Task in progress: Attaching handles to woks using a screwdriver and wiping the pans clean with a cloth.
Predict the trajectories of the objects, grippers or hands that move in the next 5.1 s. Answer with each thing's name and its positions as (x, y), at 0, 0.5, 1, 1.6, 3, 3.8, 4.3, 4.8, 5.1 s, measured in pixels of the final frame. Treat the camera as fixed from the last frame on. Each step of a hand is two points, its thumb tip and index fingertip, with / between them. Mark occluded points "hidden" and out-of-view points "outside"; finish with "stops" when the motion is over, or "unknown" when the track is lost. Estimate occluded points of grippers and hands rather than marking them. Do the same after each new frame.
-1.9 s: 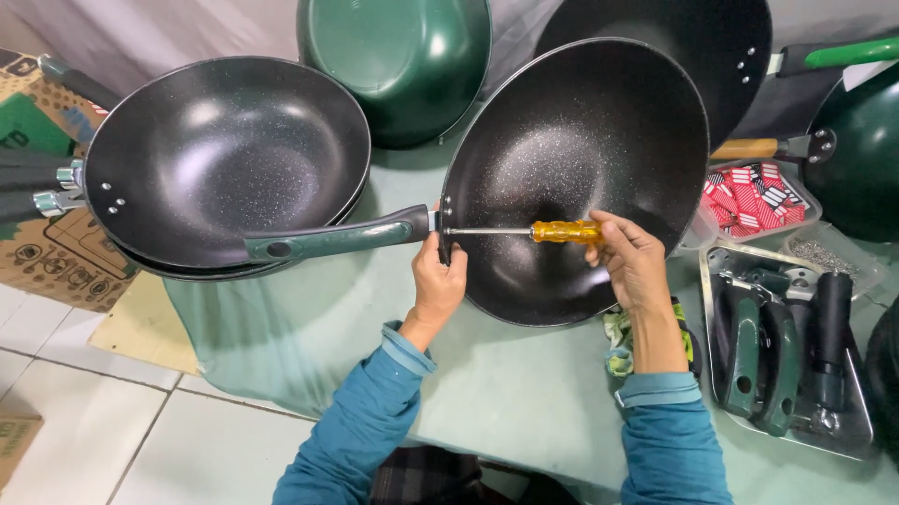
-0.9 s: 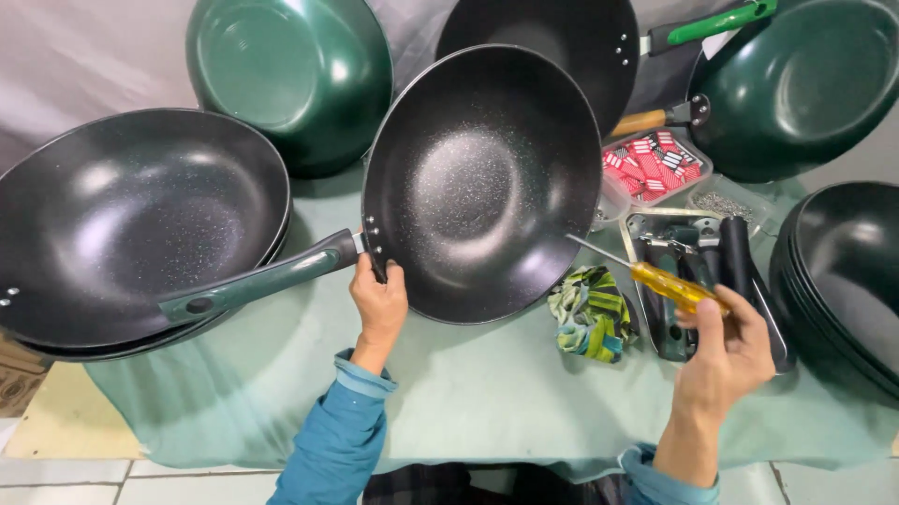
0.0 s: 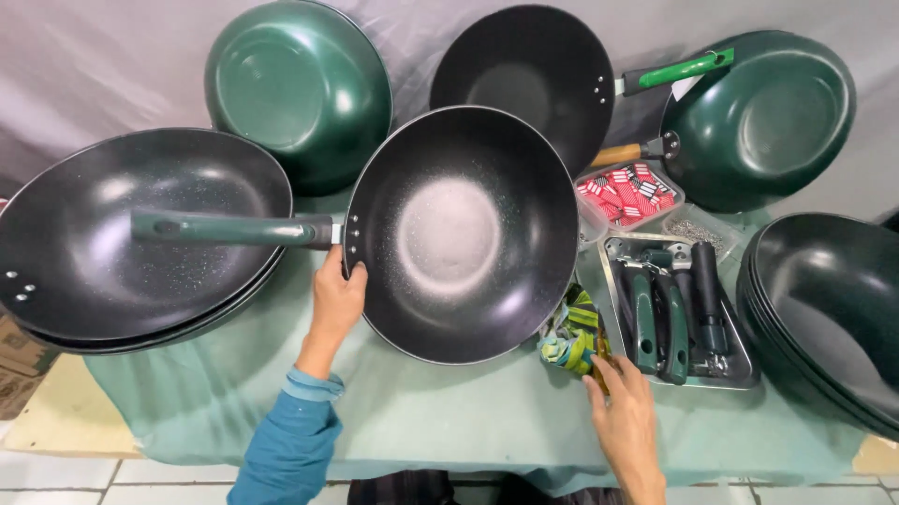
speckled black wok with dark green handle: (459, 234) (433, 318) (468, 354) (448, 295) (417, 292) stops
left hand: (358, 265)/(362, 248) (351, 243)/(360, 236) (420, 233)/(439, 215) (512, 192)/(529, 192) (598, 217)/(601, 224) (595, 211)/(605, 207) (597, 215)/(602, 205) (616, 187)/(606, 197) (604, 185)/(597, 198)
right hand: (589, 382)/(595, 358) (565, 303)/(568, 276) (516, 232)/(515, 219) (558, 292)/(556, 252) (639, 216)/(637, 213) (633, 201)/(629, 203) (669, 215)/(671, 220) (700, 231)/(704, 238) (695, 188)/(695, 190)

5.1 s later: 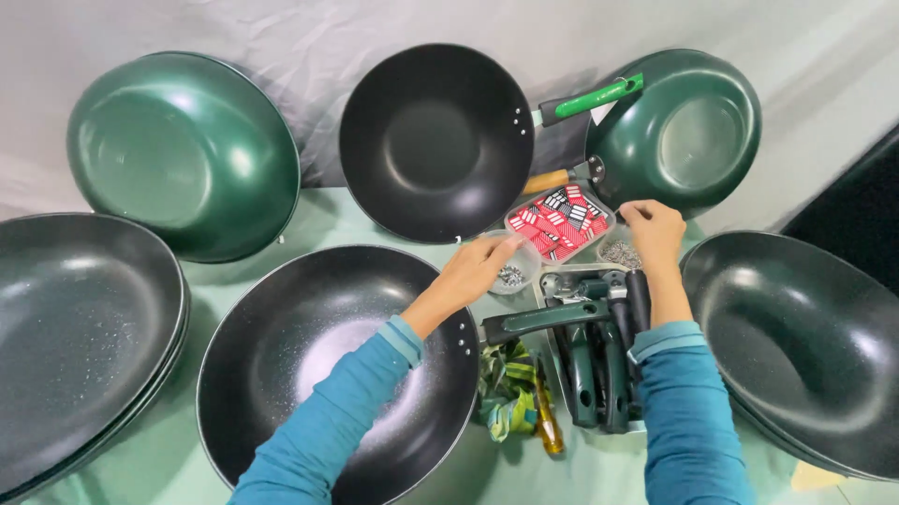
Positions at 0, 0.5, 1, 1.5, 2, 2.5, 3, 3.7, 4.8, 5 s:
red and white striped tag: hidden (461, 330) (405, 375) (387, 372) (384, 380) (382, 389) (376, 353) (381, 365) (391, 375) (400, 386)
small metal ball chain: (618, 215) (512, 319) (444, 337) (438, 348) (425, 351) (412, 354) (400, 356) (405, 327) (430, 346) (415, 345)
left hand: (521, 234)/(521, 239) (468, 338)/(478, 319) (415, 354)/(424, 331) (400, 374)/(407, 352) (418, 410)/(432, 396) (394, 384)/(402, 358) (385, 336)/(393, 314) (392, 346)/(397, 328) (396, 353)/(403, 332) (400, 359)/(410, 330)
right hand: (624, 209)/(624, 209) (519, 305)/(521, 305) (454, 331)/(447, 329) (450, 337)/(439, 331) (416, 369)/(400, 379) (412, 378)/(410, 360) (402, 331)/(402, 326) (416, 323)/(410, 320) (434, 330)/(431, 330) (424, 337)/(421, 339)

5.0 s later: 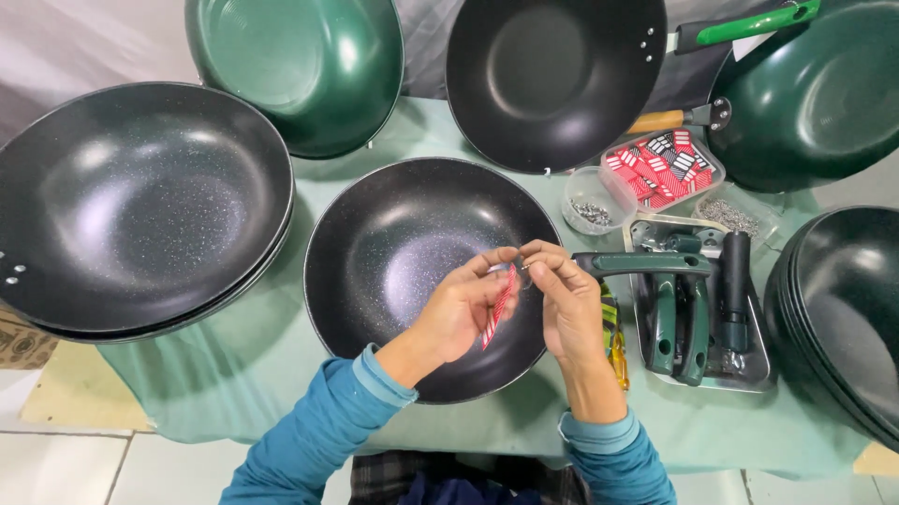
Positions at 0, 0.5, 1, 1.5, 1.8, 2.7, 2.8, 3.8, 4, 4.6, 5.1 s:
speckled black wok with dark green handle: (433, 278) (433, 278) (433, 278) (433, 278) (433, 278) (433, 278) (433, 278) (430, 268) (427, 255) (416, 226) (415, 223)
red and white striped tag: (500, 306) (494, 311) (497, 310) (499, 311) (500, 310) (502, 314) (502, 316) (448, 361) (425, 333) (415, 283) (566, 302)
small metal ball chain: (521, 269) (514, 273) (513, 270) (512, 269) (513, 269) (519, 272) (522, 273) (471, 326) (449, 310) (438, 265) (567, 284)
left hand: (506, 281)/(514, 255) (501, 283)/(519, 258) (501, 282)/(516, 260) (503, 281)/(517, 261) (503, 281)/(517, 261) (509, 279)/(517, 268) (510, 283)/(516, 272) (445, 321)/(447, 320) (425, 297)/(425, 295) (416, 248)/(411, 251) (540, 266)/(532, 267)
right hand: (533, 263)/(527, 265) (518, 278)/(519, 271) (519, 275)/(521, 267) (518, 275)/(520, 267) (519, 273)/(521, 266) (523, 275)/(524, 270) (524, 277)/(526, 271) (482, 333)/(483, 331) (462, 322)/(462, 325) (452, 278)/(454, 278) (586, 299)/(583, 290)

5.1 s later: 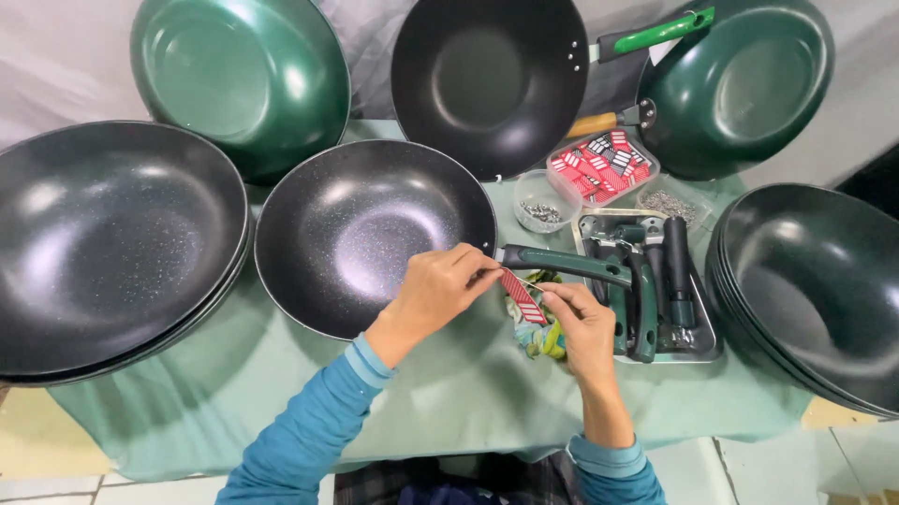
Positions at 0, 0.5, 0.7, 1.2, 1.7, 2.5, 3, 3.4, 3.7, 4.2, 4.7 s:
red and white striped tag: (523, 297) hidden hidden hidden (581, 301) (553, 314) (567, 318) (578, 319) (587, 321) (577, 293) hidden
small metal ball chain: (524, 281) (567, 292) (566, 291) (583, 301) (591, 306) (580, 299) (584, 307) hidden hidden hidden hidden
left hand: (495, 266)/(488, 268) (562, 291)/(557, 290) (561, 289)/(556, 291) (556, 296)/(552, 298) (575, 308)/(568, 306) (569, 280)/(564, 279) (579, 309)/(572, 304) (590, 320)/(582, 310) (586, 319)/(579, 312) (597, 274)/(587, 270) (610, 254)/(601, 247)
right hand: (544, 294)/(541, 286) (571, 299)/(575, 287) (566, 301)/(570, 290) (605, 307)/(608, 295) (617, 297)/(617, 288) (589, 304)/(591, 296) (590, 314)/(595, 306) (593, 311)/(604, 303) (595, 308)/(607, 301) (607, 267)/(626, 256) (616, 246)/(617, 244)

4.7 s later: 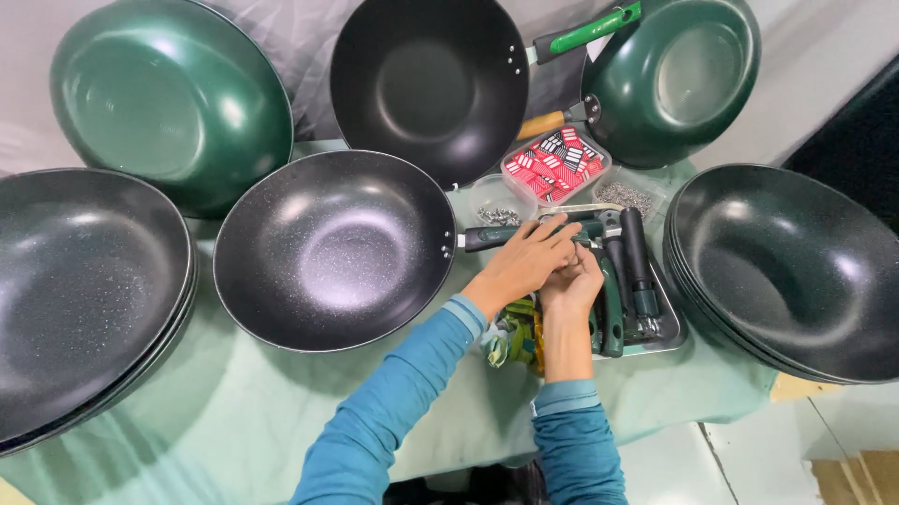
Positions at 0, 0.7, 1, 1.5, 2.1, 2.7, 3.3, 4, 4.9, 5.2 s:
left hand: (569, 259)/(561, 253) (573, 256)/(565, 254) (572, 248)/(566, 242) (567, 245)/(561, 241) (566, 243)/(565, 243) (571, 238)/(577, 224) (571, 250)/(575, 209) (568, 252)/(573, 216) (563, 253)/(570, 205) (564, 252)/(570, 207)
right hand: (578, 248)/(578, 246) (580, 245)/(599, 239) (576, 240)/(580, 237) (570, 238)/(573, 244) (577, 231)/(577, 231) (577, 249)/(585, 230) (579, 250)/(577, 245) stops

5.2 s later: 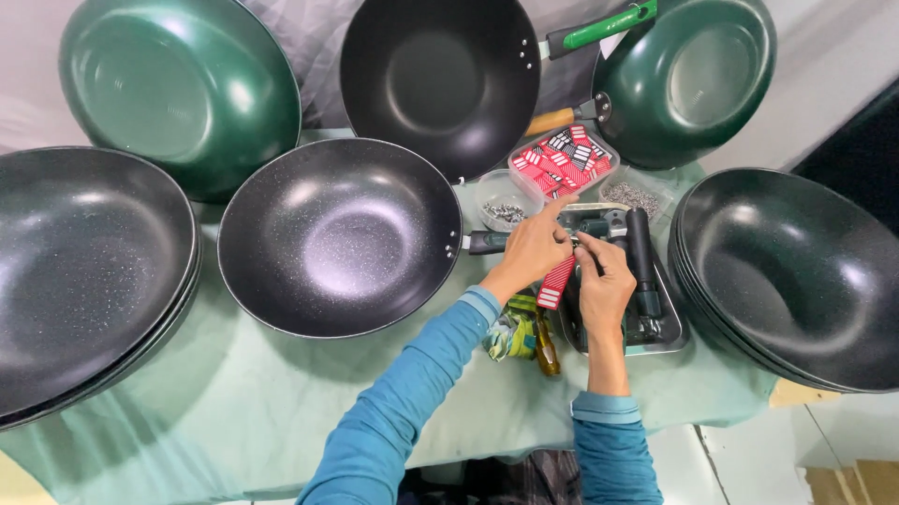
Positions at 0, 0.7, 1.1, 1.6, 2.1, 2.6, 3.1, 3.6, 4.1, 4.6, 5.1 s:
left hand: (568, 244)/(576, 200) (569, 247)/(575, 202) (569, 246)/(571, 201) (573, 246)/(557, 204) (566, 244)/(557, 206) (566, 237)/(566, 195) (566, 246)/(568, 201) (575, 254)/(572, 248) (567, 254)/(564, 250) stops
right hand: (579, 247)/(579, 236) (578, 248)/(575, 241) (578, 245)/(574, 242) (574, 247)/(574, 245) (577, 251)/(579, 252) (586, 253)/(585, 253) (576, 250)/(579, 247) (583, 250)/(583, 251) (579, 247)/(578, 241) stops

